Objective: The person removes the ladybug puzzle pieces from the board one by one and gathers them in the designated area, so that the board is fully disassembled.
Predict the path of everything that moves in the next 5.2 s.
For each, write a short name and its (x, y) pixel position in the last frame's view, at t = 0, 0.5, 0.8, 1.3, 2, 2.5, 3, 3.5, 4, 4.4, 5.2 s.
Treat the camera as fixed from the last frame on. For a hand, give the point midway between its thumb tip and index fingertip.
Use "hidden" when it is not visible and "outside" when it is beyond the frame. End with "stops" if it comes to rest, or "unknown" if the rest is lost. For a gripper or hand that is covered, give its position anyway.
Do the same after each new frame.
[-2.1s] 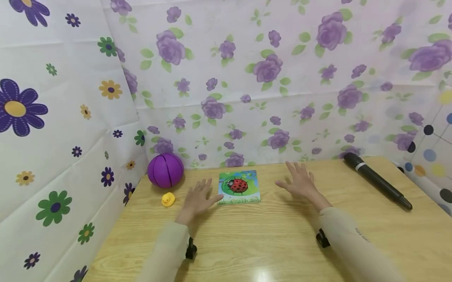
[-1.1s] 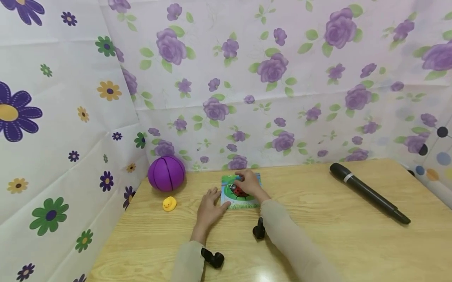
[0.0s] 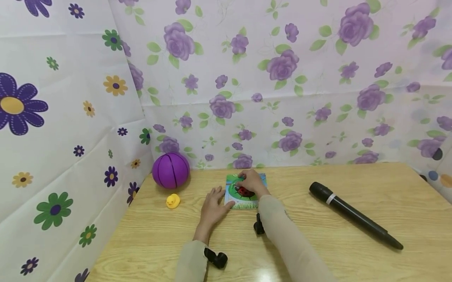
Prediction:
green puzzle corner piece with ladybug eyes: (232, 180) (232, 181) (233, 180) (234, 175) (286, 172) (287, 178) stops
right hand: (234, 180) (234, 179) (234, 178) (234, 168) (285, 165) (286, 172) (288, 172) (288, 171) (270, 167) (253, 173) (246, 178)

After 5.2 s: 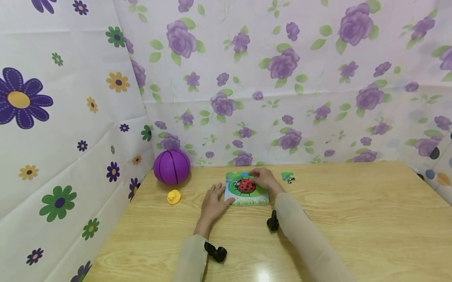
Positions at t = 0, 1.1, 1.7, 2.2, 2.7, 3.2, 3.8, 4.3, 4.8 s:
blue, green and red puzzle edge piece: (245, 176) (246, 176) (246, 175) (245, 174) (245, 176) (245, 176) (245, 174) (253, 166) (286, 162)
right hand: (246, 176) (245, 176) (245, 174) (246, 172) (245, 175) (245, 175) (247, 174) (254, 164) (287, 159)

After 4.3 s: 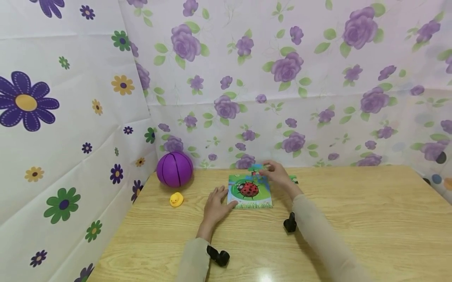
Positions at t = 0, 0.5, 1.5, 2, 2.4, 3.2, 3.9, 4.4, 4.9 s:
blue, green and red puzzle edge piece: (256, 169) (290, 165) (304, 177) stops
right hand: (257, 167) (290, 162) (304, 173) (304, 174) (307, 170) (272, 171) (257, 177) stops

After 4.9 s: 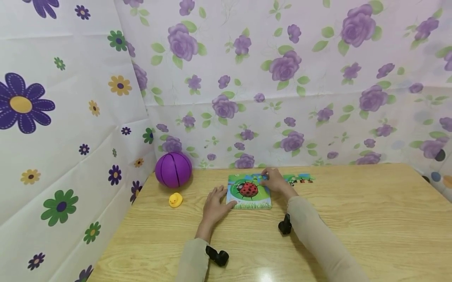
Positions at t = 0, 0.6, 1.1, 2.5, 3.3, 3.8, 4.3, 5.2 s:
blue and green puzzle corner piece: (261, 179) (260, 178) (259, 174) (321, 171) (319, 178) stops
right hand: (257, 178) (257, 175) (259, 171) (320, 169) (320, 174) (316, 170) (291, 168) (245, 178)

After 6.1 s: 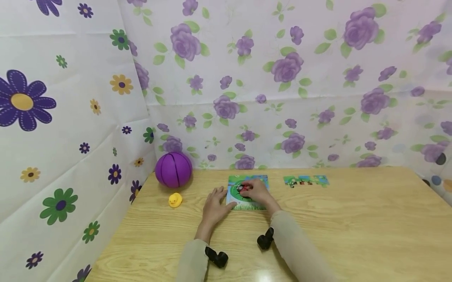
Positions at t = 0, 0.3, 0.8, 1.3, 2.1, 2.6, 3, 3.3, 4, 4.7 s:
green puzzle edge piece with ladybug face: (234, 192) (234, 192) (235, 191) (235, 191) (235, 189) (235, 188) (237, 186) (243, 180) (285, 182) (292, 189)
right hand: (238, 187) (236, 189) (237, 189) (237, 187) (236, 187) (237, 186) (239, 183) (247, 177) (285, 176) (292, 185)

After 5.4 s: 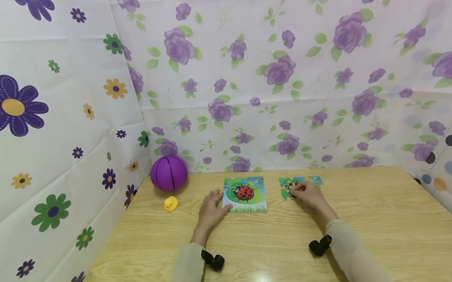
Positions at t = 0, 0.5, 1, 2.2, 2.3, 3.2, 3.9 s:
right hand: (288, 191) (289, 190) (289, 184) (242, 188) stops

